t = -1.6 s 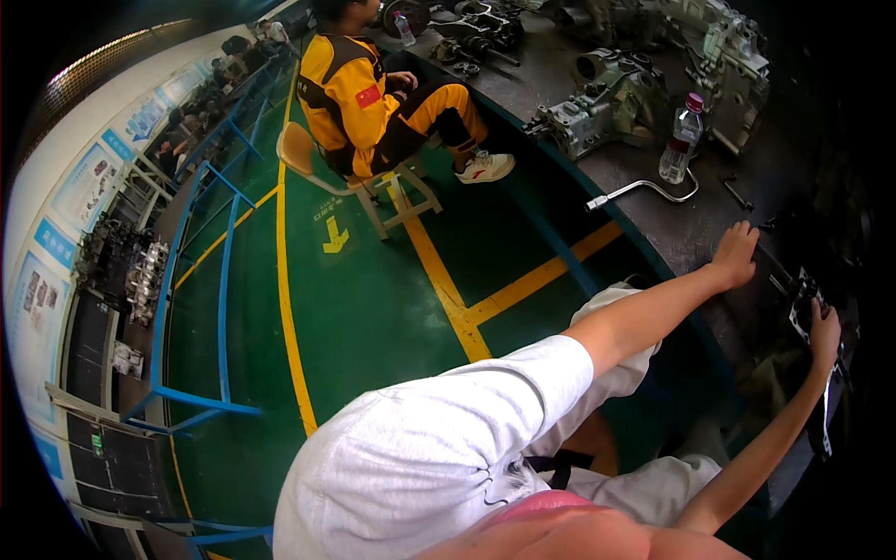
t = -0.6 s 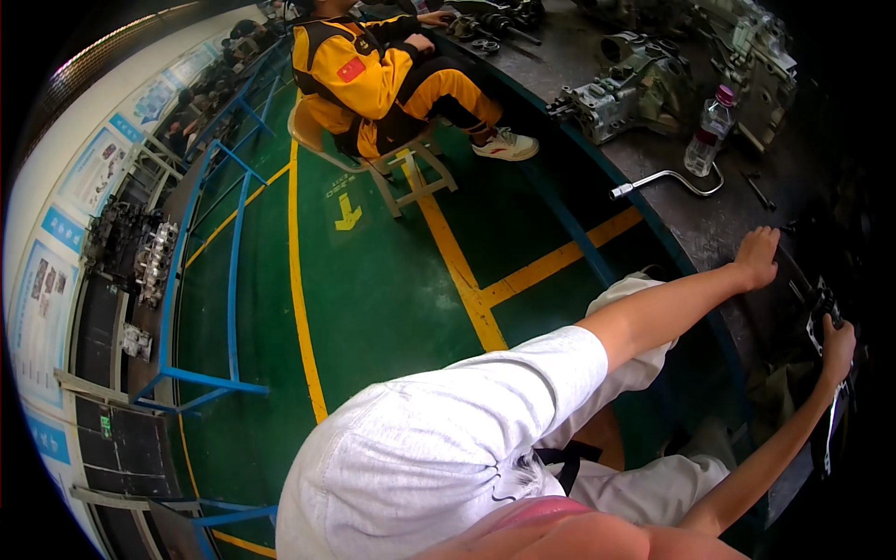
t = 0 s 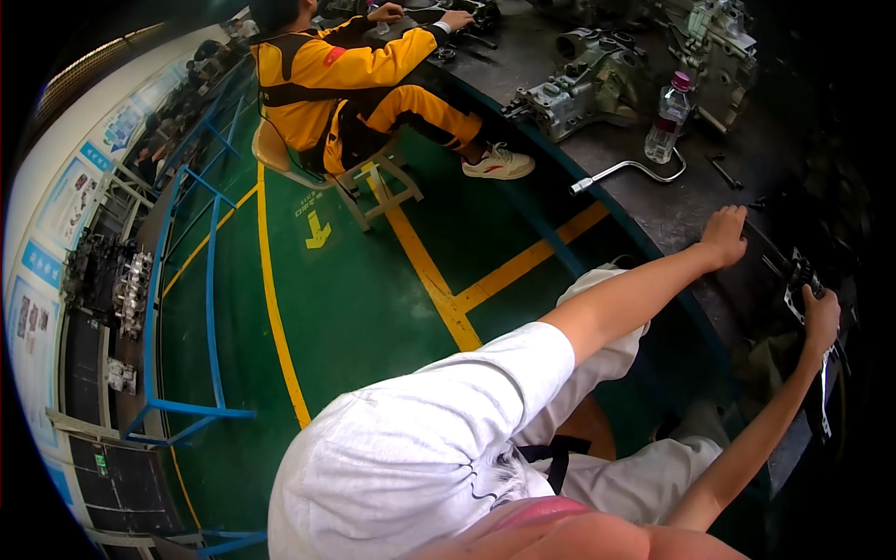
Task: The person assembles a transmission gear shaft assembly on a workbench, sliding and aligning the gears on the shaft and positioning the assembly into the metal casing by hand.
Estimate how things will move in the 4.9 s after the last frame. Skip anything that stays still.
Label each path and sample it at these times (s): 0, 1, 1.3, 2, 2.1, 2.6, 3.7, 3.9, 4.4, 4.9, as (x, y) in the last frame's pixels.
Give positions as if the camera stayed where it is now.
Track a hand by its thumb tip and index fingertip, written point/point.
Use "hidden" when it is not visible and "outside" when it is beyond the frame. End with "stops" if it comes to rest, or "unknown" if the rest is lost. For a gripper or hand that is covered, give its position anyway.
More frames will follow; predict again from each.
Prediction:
left hand: (741, 237)/(743, 217) (739, 206)/(734, 209) (736, 204)/(734, 215) (739, 205)/(738, 221) (740, 206)/(738, 220) (751, 216)/(742, 223) (748, 215)/(745, 221) (748, 215)/(745, 220) (747, 213)/(742, 219) (743, 206)/(736, 216)

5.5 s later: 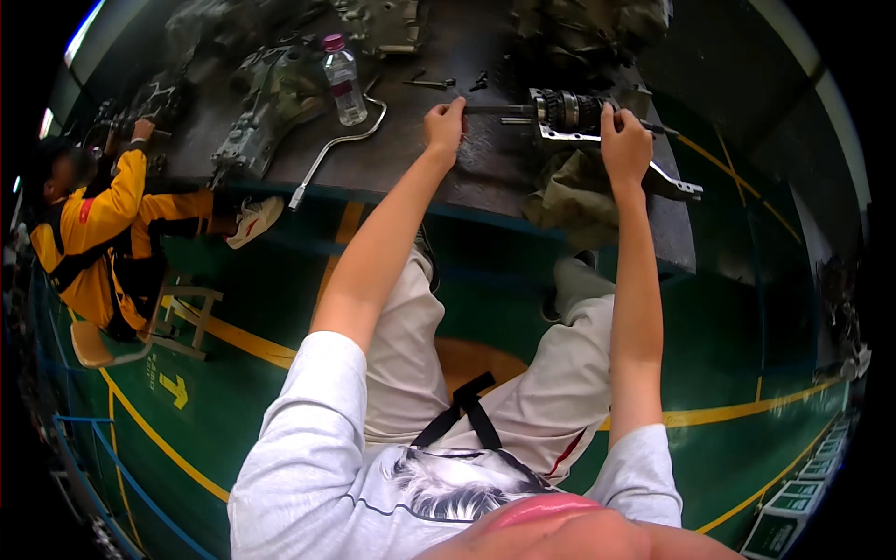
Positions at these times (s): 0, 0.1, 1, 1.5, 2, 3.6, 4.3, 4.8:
left hand: (464, 97)/(464, 110) (465, 98)/(465, 112) (478, 103)/(471, 104) (493, 120)/(490, 108) (492, 126)/(478, 124) (490, 127)/(479, 126) (496, 119)/(496, 109) (498, 114)/(489, 112)
right hand: (607, 108)/(612, 123) (575, 124)/(582, 137) (501, 124)/(508, 110) (559, 93)/(567, 88) (660, 144)/(654, 124) (657, 137)/(658, 131) (654, 142)/(660, 138) (653, 142)/(659, 138)

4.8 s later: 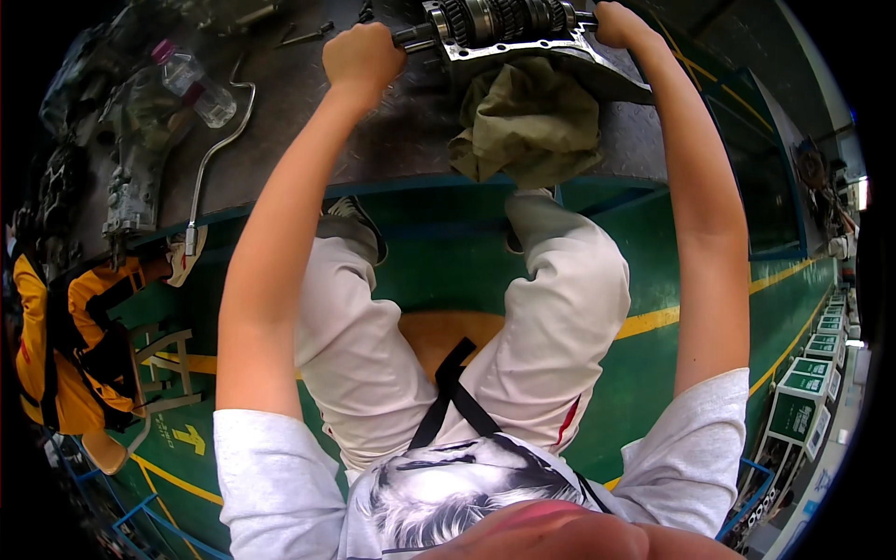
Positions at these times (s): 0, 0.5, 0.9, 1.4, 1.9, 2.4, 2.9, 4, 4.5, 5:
left hand: (387, 46)/(374, 47) (387, 61)/(375, 60) (393, 57)/(377, 58) (390, 36)/(380, 39) (385, 44)/(376, 43) (385, 50)/(372, 47) (393, 59)/(376, 60) (384, 52)/(369, 54) (376, 43)/(368, 47) (373, 68)/(369, 69)
right hand: (598, 36)/(604, 30) (599, 36)/(604, 29) (599, 34)/(604, 28) (601, 35)/(605, 30) (599, 37)/(606, 30) (600, 38)/(606, 30) (598, 38)/(603, 28) (595, 32)/(602, 28) (591, 30)/(598, 24) (573, 25)/(560, 6)

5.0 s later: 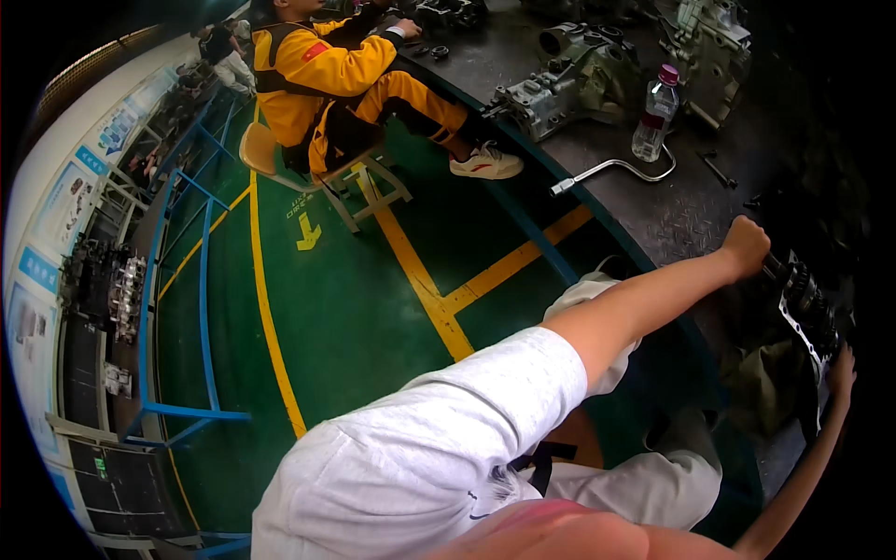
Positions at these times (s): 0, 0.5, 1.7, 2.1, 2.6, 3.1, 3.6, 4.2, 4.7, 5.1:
steel transmission gear shaft: (804, 290) (819, 297) (815, 290) (813, 289) (807, 284) (813, 290) (814, 291) (818, 305) stops
left hand: (755, 256)/(752, 253) (779, 266)/(776, 262) (778, 263)/(776, 258) (778, 265)/(776, 261) (782, 271)/(782, 260) (781, 270)/(781, 245) (775, 272)/(781, 252) (770, 221)/(768, 232) (778, 246)/(769, 249) (778, 233)/(764, 244)
right hand: (839, 362)/(845, 339) (842, 315)/(845, 305) (829, 282)/(829, 270) stops

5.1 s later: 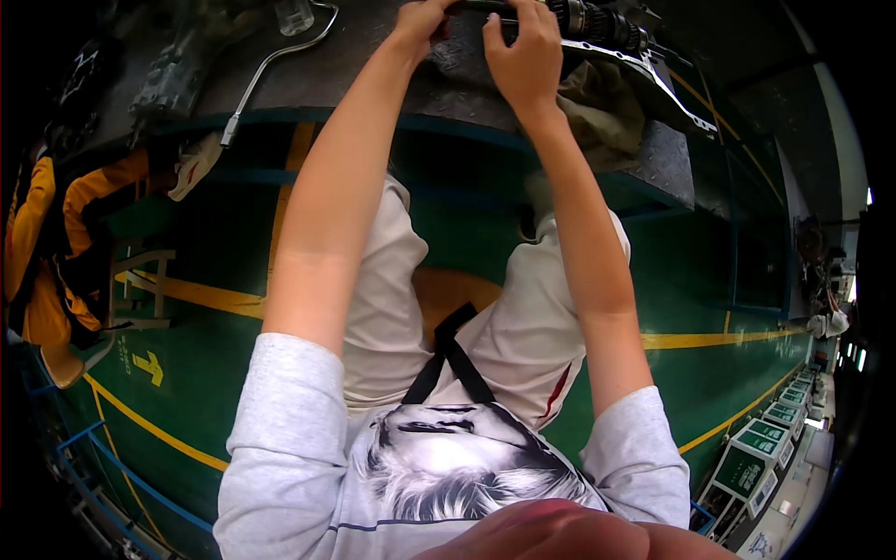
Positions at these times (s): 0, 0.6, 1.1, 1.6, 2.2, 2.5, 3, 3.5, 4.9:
steel transmission gear shaft: (560, 14) (578, 23) (578, 26) (580, 26) (563, 27) (552, 29) (546, 21) (556, 22) (564, 15)
left hand: outside/(458, 11) (444, 7)/(446, 8) outside/(434, 18) outside/(435, 8) outside/(423, 7) (404, 0)/(415, 10) outside/(424, 2) outside/(447, 3) outside/(425, 0)
right hand: (503, 16)/outside (470, 3)/outside outside/(464, 5) outside outside/(463, 3) outside outside/(463, 10) outside (557, 16)/outside

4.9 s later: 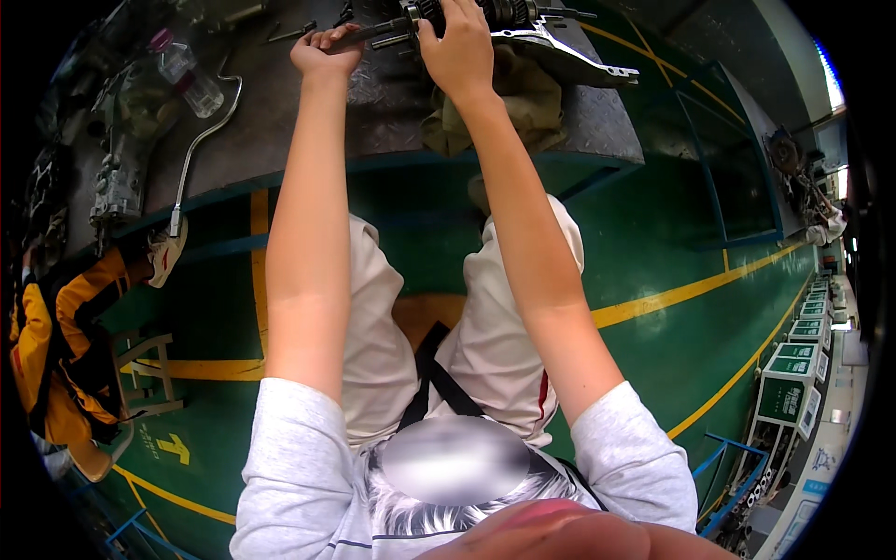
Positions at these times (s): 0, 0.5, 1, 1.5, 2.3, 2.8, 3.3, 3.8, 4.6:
left hand: (313, 32)/(311, 47) (316, 35)/(311, 43) (314, 48)/(320, 37) (301, 40)/(309, 46) (306, 51)/(310, 47) (308, 41)/(317, 35) (379, 66)/(371, 20) (368, 50)/(370, 22) (371, 42)/(361, 30)
right hand: (428, 18)/outside (420, 28)/outside (417, 29)/outside (427, 20)/outside (472, 2)/outside (480, 2)/outside (525, 14)/outside stops

